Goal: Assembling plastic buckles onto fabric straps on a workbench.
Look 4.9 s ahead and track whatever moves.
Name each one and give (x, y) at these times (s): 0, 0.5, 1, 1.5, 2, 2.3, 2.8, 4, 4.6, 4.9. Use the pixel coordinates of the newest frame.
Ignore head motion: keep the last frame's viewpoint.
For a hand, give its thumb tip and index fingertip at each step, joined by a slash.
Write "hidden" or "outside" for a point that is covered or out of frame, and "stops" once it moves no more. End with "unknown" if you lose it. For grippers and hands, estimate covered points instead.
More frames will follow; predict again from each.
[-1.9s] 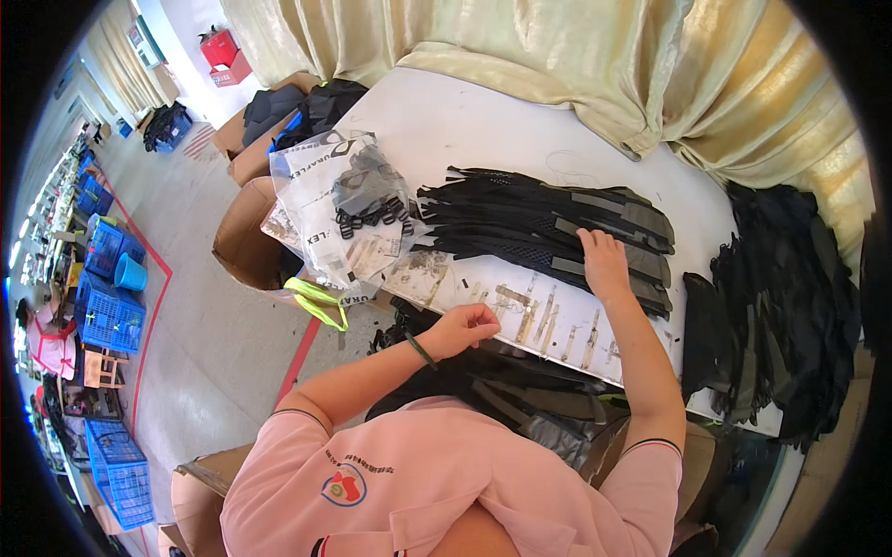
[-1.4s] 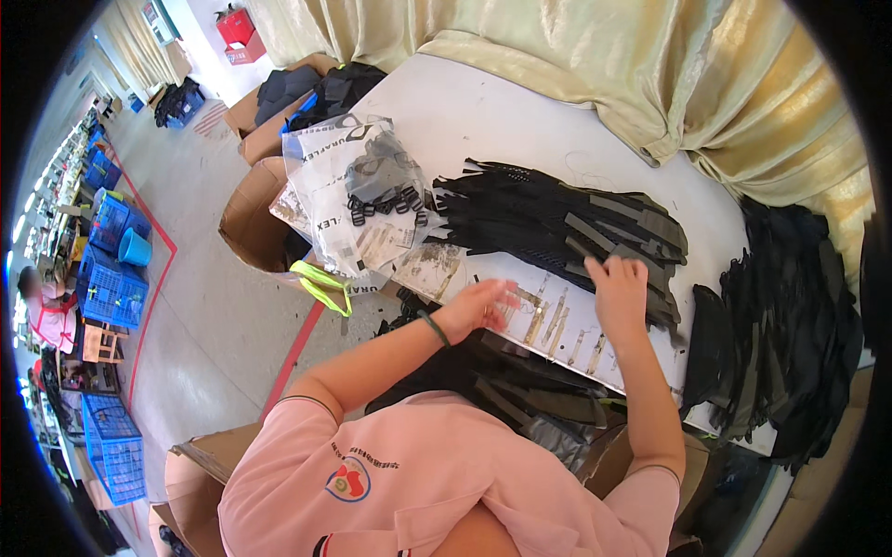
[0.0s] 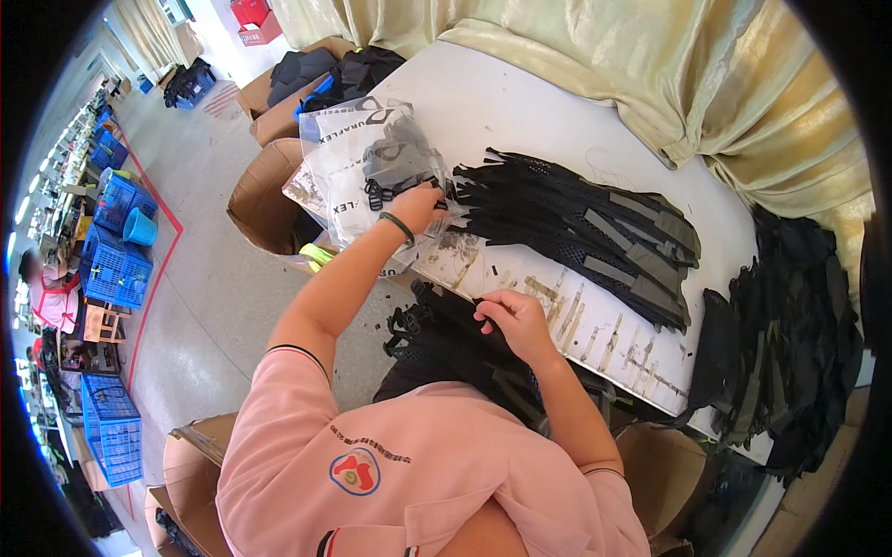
black mesh strap with grey webbing: (516, 355) (537, 372) (542, 379) (536, 385) (530, 383) (535, 381) (537, 381) hidden hidden hidden
black mesh strap with grey webbing: hidden hidden hidden hidden hidden hidden (581, 274) (554, 330) (575, 359) (588, 366)
black plastic buckle: (440, 205) (489, 287) (495, 306) (497, 306) (512, 292) (515, 299) (517, 316) hidden hidden hidden
left hand: (447, 217)/(437, 203) (479, 269)/(487, 278) (496, 288)/(501, 294) (499, 290)/(504, 295) (505, 289)/(507, 293) (512, 291)/(508, 292) (519, 331)/(521, 307) (505, 268)/(507, 263) (413, 205)/(411, 174) (426, 214)/(419, 197)
right hand: (485, 307)/(478, 307) (505, 299)/(496, 296) (508, 313)/(498, 314) (507, 317)/(504, 312) (520, 304)/(522, 303) (513, 315)/(523, 305) (540, 298)/(536, 298) (544, 324)/(550, 308) (502, 287)/(500, 278) (504, 291)/(501, 283)

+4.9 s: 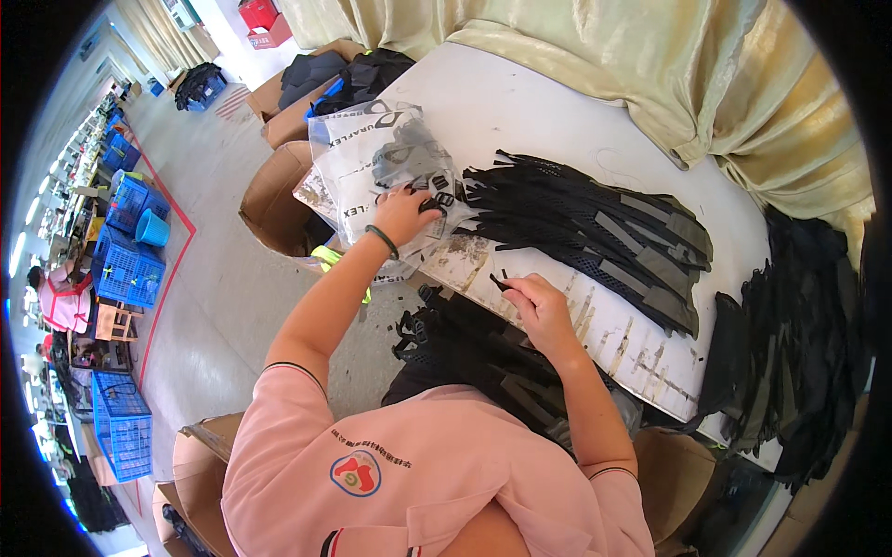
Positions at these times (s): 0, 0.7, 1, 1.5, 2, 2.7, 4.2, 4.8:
black mesh strap with grey webbing: (594, 370) (588, 373) (545, 332) (532, 336) (534, 343) (531, 352) (534, 356) hidden
black plastic buckle: hidden (438, 190) (492, 246) (513, 280) (522, 288) (517, 297) (504, 333) hidden
left hand: (434, 218)/(427, 200) (441, 194)/(436, 190) (495, 256)/(497, 243) (507, 288)/(512, 276) (510, 298)/(515, 288) (507, 291)/(507, 294) (504, 350)/(502, 334) (485, 291)/(480, 250)
right hand: (510, 295)/(508, 287) (498, 304)/(495, 301) (525, 287)/(515, 287) (528, 294)/(518, 294) (529, 300)/(522, 298) (523, 317)/(522, 313) (537, 304)/(532, 302) (543, 268)/(547, 263)

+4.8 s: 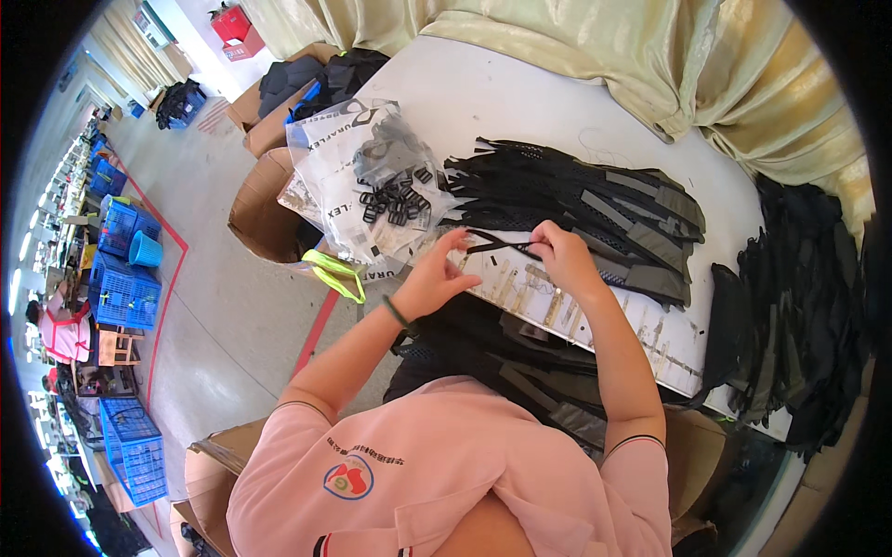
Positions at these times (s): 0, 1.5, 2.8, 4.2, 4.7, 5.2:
black mesh strap with grey webbing: (592, 267) (600, 313) (602, 312) (602, 303) stops
black plastic buckle: hidden (422, 207) (498, 280) (519, 286) (519, 285) (514, 297)
left hand: (476, 278)/(469, 237) (423, 213)/(415, 211) (491, 268)/(491, 278) (517, 277)/(513, 272) (520, 294)/(520, 278) (517, 310)/(524, 300)
right hand: (534, 251)/(537, 246) (500, 280)/(499, 274) (512, 293)/(511, 286) (521, 290)/(538, 280) (525, 288)/(545, 283) (533, 284)/(533, 284)

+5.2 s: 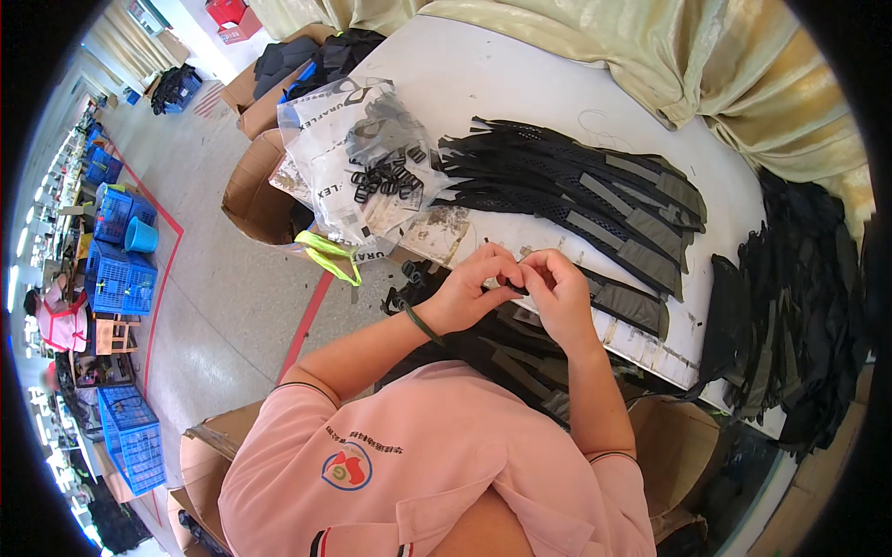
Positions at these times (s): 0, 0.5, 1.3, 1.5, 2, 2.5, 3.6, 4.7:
black mesh strap with grey webbing: (599, 290) (518, 329) hidden hidden hidden hidden hidden hidden
black mesh strap with grey webbing: hidden (584, 235) (588, 264) (584, 273) (584, 273) (577, 272) (587, 287) (578, 284)
black mesh strap with grey webbing: hidden hidden hidden (578, 234) (572, 248) (570, 253) (574, 266) (574, 266)
black plastic buckle: (507, 281) (411, 303) hidden hidden hidden hidden hidden hidden
left hand: (510, 295)/(517, 285) (411, 300)/(405, 297) (464, 232)/(463, 209) (468, 217)/(467, 200) (457, 216)/(453, 205) (464, 260)/(471, 242) (470, 261)/(475, 251) (409, 194)/(407, 180)
right hand: (527, 269)/(527, 269) (551, 338)/(562, 335) (513, 240)/(512, 234) (518, 232)/(521, 215) (500, 250)/(501, 239) (502, 260)/(506, 252) (512, 264)/(513, 269) (488, 274)/(486, 270)

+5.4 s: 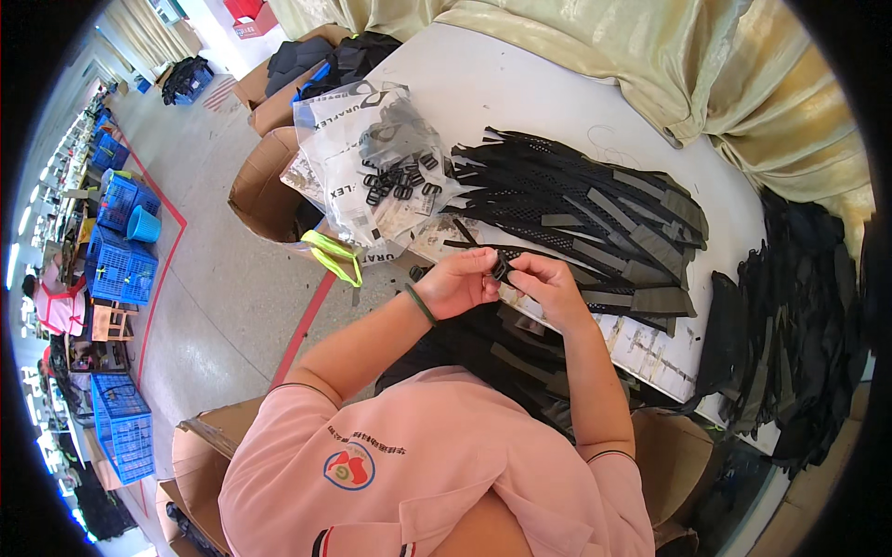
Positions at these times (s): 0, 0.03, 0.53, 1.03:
right hand: (513, 279)/(507, 276) (513, 280)/(507, 278) (511, 279)/(513, 271) (528, 270)/(524, 257)

